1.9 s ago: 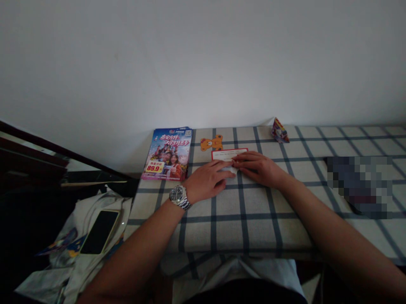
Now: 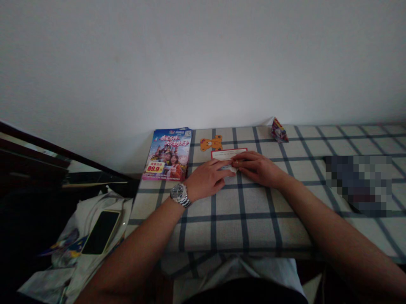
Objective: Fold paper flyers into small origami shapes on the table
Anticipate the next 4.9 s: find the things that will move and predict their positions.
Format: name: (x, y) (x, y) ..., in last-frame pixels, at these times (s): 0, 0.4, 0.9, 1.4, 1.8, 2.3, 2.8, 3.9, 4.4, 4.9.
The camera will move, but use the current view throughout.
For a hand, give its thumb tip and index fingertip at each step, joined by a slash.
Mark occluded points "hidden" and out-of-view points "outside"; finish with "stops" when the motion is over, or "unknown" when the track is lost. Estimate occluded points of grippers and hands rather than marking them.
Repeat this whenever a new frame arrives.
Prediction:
left hand: (224, 180)/(235, 176) (226, 183)/(238, 178) (228, 183)/(239, 178) (228, 182)/(239, 176) (228, 182)/(240, 176) (228, 182)/(240, 175) (227, 182)/(240, 175) (227, 182)/(241, 175) (233, 183)/(240, 175) (232, 183)/(240, 175)
right hand: (240, 170)/(231, 167) (241, 171)/(233, 170) (241, 170)/(232, 170) (241, 168)/(233, 167) (240, 169)/(232, 167) (240, 169)/(233, 167) (240, 169)/(233, 167) (240, 168)/(235, 167) (239, 168)/(235, 166) (242, 167)/(242, 165)

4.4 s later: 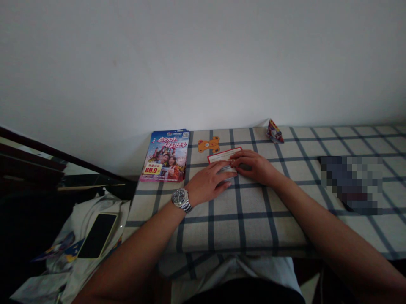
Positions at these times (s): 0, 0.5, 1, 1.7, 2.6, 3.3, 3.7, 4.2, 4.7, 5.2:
right hand: (237, 168)/(232, 167) (239, 168)/(239, 166) (239, 166)/(242, 167) (247, 152)/(248, 154) (241, 164)/(243, 165) (245, 155)/(248, 157) (244, 156)/(247, 157) (246, 152)/(249, 156) (243, 158)/(246, 159) (240, 168)/(241, 164)

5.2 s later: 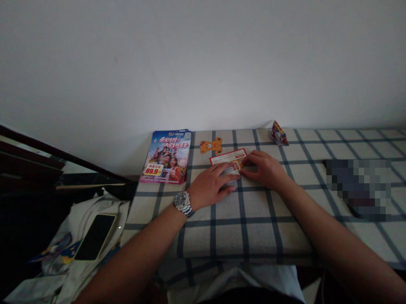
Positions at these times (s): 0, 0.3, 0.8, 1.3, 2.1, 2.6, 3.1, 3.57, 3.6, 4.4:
left hand: (234, 189)/(240, 178) (234, 189)/(240, 178) (235, 189)/(240, 178) (234, 189)/(240, 179) (235, 189)/(240, 178) (232, 184)/(238, 174) (229, 178)/(234, 169) stops
right hand: (242, 170)/(244, 166) (244, 165)/(245, 165) (249, 156)/(251, 158) (249, 155)/(251, 157) (247, 153)/(251, 155) (244, 157)/(245, 158) (236, 168)/(236, 165) (236, 173)/(235, 165) (236, 173)/(235, 165) (238, 176)/(235, 165)

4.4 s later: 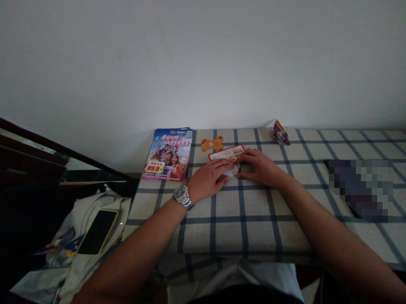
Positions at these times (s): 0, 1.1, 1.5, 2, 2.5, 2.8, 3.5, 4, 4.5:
left hand: (228, 178)/(236, 167) (231, 182)/(238, 175) (230, 182)/(238, 176) (230, 182)/(237, 175) (230, 182)/(237, 175) (230, 184)/(237, 176) (228, 181)/(236, 175) (227, 178)/(231, 177) (227, 177)/(230, 176)
right hand: (238, 175)/(235, 164) (243, 165)/(240, 167) (244, 163)/(240, 165) (248, 153)/(244, 154) (248, 154)/(244, 150) (242, 166)/(236, 162) (240, 170)/(234, 167) (240, 170)/(234, 167) (239, 174)/(232, 168)

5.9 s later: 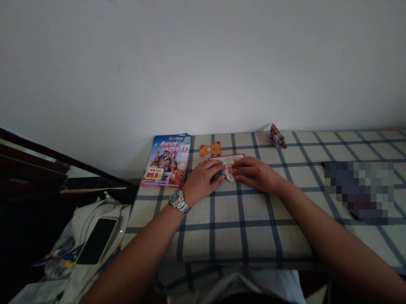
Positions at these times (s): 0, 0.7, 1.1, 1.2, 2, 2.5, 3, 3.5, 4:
left hand: (224, 176)/(227, 169) (224, 179)/(228, 168) (224, 180)/(229, 168) (226, 181)/(232, 168) (228, 186)/(236, 174) (228, 186)/(237, 174) (227, 186)/(237, 174) stops

